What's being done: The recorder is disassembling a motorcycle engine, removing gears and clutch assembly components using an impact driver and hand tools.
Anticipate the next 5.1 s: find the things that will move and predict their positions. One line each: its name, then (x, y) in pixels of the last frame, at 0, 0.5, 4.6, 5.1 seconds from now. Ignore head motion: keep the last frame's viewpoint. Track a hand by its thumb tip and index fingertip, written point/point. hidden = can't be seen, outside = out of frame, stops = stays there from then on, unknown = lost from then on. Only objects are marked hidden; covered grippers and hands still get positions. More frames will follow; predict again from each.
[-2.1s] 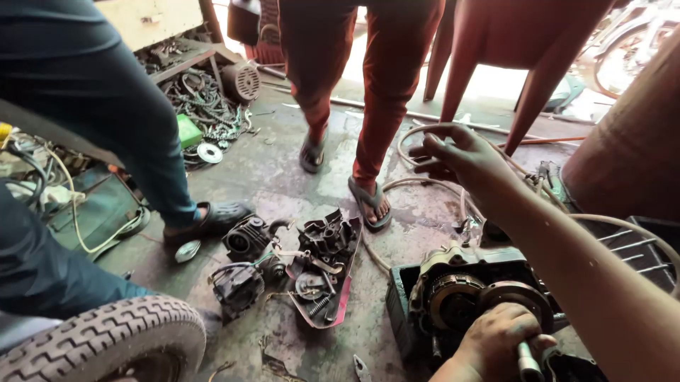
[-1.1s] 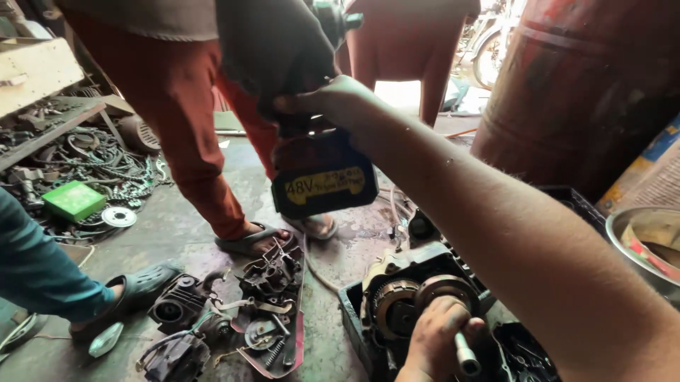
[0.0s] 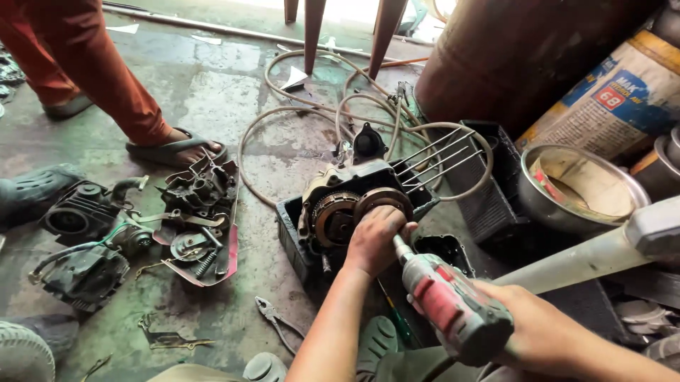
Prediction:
red and grey cordless impact driver: (455, 308) (473, 300) hidden hidden
long steel socket with extension: (402, 247) (415, 245) hidden hidden
left hand: (414, 227)/(400, 225) (423, 223)/(407, 222) (403, 197)/(388, 202) (394, 196)/(387, 197)
right hand: (472, 344)/(442, 300) (484, 336)/(472, 315) unknown

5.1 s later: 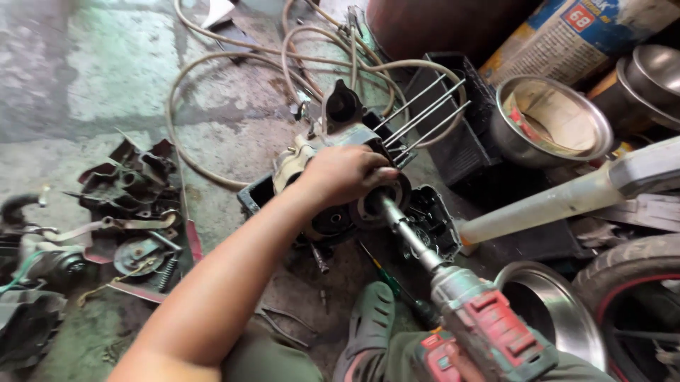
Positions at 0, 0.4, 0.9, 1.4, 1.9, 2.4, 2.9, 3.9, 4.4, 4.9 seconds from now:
red and grey cordless impact driver: hidden hidden (460, 361) (591, 283) (442, 337) (450, 305) stops
long steel socket with extension: hidden (382, 232) (388, 258) (373, 261) (402, 315) (412, 280) (414, 287) (391, 270) (380, 261) (380, 261)
round steel clutch rotor: (379, 197) (379, 197) (379, 197) (379, 197) (379, 197) (379, 197) (379, 197) (379, 197) (379, 197) (391, 186)
left hand: (393, 172)/(380, 171) (354, 196)/(382, 214) (337, 200)/(368, 205) (352, 207)/(381, 207) (373, 262)/(387, 255) (379, 261)/(376, 244) (370, 285)/(373, 271) (377, 256)/(375, 248) (425, 271)/(421, 258) (368, 194)/(363, 161)

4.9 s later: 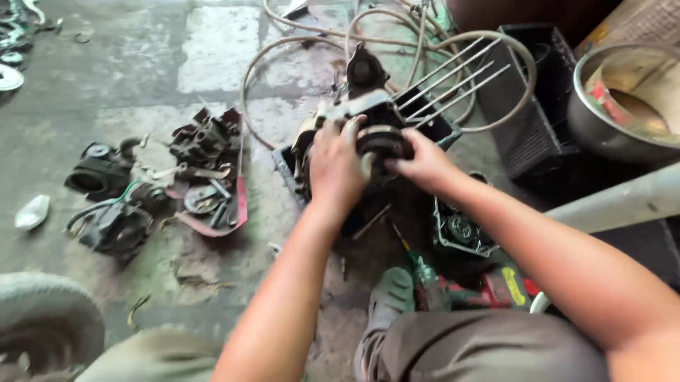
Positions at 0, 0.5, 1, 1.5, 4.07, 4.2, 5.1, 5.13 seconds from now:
red and grey cordless impact driver: (462, 292) (462, 292) (462, 292) (462, 292) (526, 270) (533, 248) (498, 238) (495, 241)
round steel clutch rotor: (382, 149) (389, 176) (469, 232) (459, 224) hidden (456, 213) stops
short steel driver socket: hidden hidden hidden hidden (420, 236) (416, 193) (408, 200) (410, 204)
left hand: (364, 158)/(357, 122) (372, 181)/(368, 149) (376, 310)/(373, 289) (295, 304)/(286, 291) (408, 231)/(414, 224) (401, 190)/(415, 185) (404, 183)/(415, 190) (407, 188)/(418, 194)
right hand: (384, 166)/(385, 144) (396, 182)/(393, 164) (472, 234)/(481, 228) (475, 241)/(483, 231) (520, 245)/(526, 243) (478, 262)/(476, 240) (481, 284)/(459, 245) (479, 284)/(460, 248)

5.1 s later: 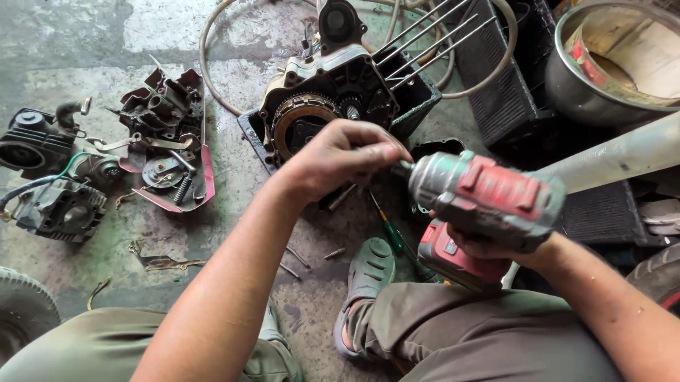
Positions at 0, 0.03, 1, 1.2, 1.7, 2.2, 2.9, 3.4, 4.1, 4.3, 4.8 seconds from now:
red and grey cordless impact driver: (483, 204) (480, 206) (468, 226) (455, 239) (408, 223) (384, 202) (389, 205) (387, 203) (391, 200) (385, 203) (383, 203)
short steel driver socket: (395, 166) (397, 169) (385, 191) (383, 194) (369, 173) (358, 155) hidden hidden (365, 157) (363, 156) (359, 158)
left hand: (391, 147)/(402, 154) (394, 151)/(405, 158) (399, 173)/(382, 184) (400, 167)/(377, 189) (373, 163)/(378, 165) (369, 162)/(377, 161) (375, 155)/(375, 159) (376, 158)/(377, 164) (370, 161)/(378, 161) (359, 166)/(375, 154) (355, 164)/(377, 157)
right hand: (465, 249)/(443, 212) (463, 250)/(444, 215) (460, 242)/(439, 217) (444, 260)/(425, 225) (412, 241)/(413, 213) (387, 223)/(393, 193) (370, 229)/(379, 213) (364, 228)/(379, 210) (376, 230)/(388, 215) (371, 230)/(386, 213) (377, 228)/(385, 205)

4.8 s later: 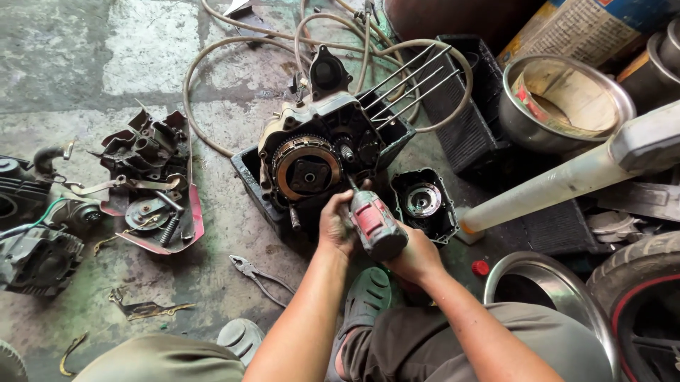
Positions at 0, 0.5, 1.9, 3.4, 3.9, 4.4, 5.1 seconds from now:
red and grey cordless impact driver: (376, 225) (393, 243) (354, 245) (323, 237) (324, 240) (332, 258) (459, 263)
short steel driver socket: (353, 185) (355, 200) hidden hidden hidden hidden (394, 193)
left hand: (351, 191)/(369, 183) (344, 185)/(345, 185) (317, 199)/(338, 197) (306, 206)/(322, 206) (300, 203)/(309, 203) (304, 199)/(314, 197) (302, 207)/(312, 198)
right hand: (374, 249)/(379, 227) (394, 262)/(394, 236) (366, 268)/(367, 240) (326, 267)/(333, 249) (333, 270)/(336, 253) (352, 276)/(348, 253) (453, 277)/(451, 250)

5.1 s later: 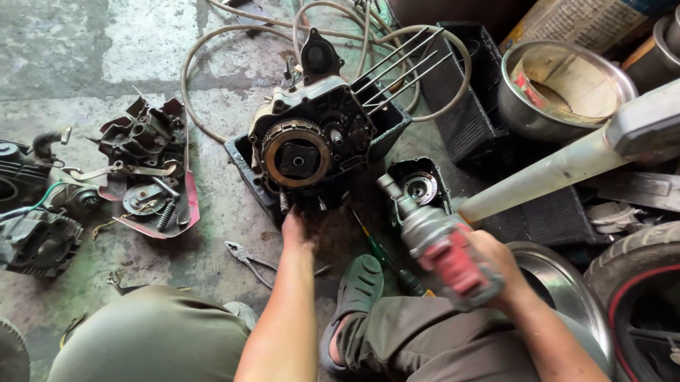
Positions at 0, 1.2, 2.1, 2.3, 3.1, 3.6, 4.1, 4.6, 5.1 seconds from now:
red and grey cordless impact driver: (452, 255) (548, 222) (422, 263) (429, 260) (411, 271) (419, 251) (411, 258) (397, 260) (393, 245)
short steel driver socket: (387, 185) (508, 135) (347, 203) (360, 201) hidden hidden hidden hidden hidden
small steel driver bit: (322, 270) (322, 270) hidden hidden (325, 235) (349, 224) (356, 215) (349, 219) (338, 204)
left hand: (298, 201)/(308, 192) (398, 217)/(399, 206) (330, 271)/(331, 268) (343, 273)/(341, 272) (333, 231)/(324, 239) (330, 186)/(368, 214) (325, 177)/(335, 183) (330, 178)/(342, 189) (325, 181)/(338, 179)
right hand: (446, 268)/(444, 242) (497, 229)/(509, 207) (421, 261)/(413, 243) (421, 270)/(414, 245) (415, 284)/(409, 260) (420, 273)/(416, 251) (407, 276)/(404, 255) (397, 275)/(395, 255) (382, 273)/(383, 254)

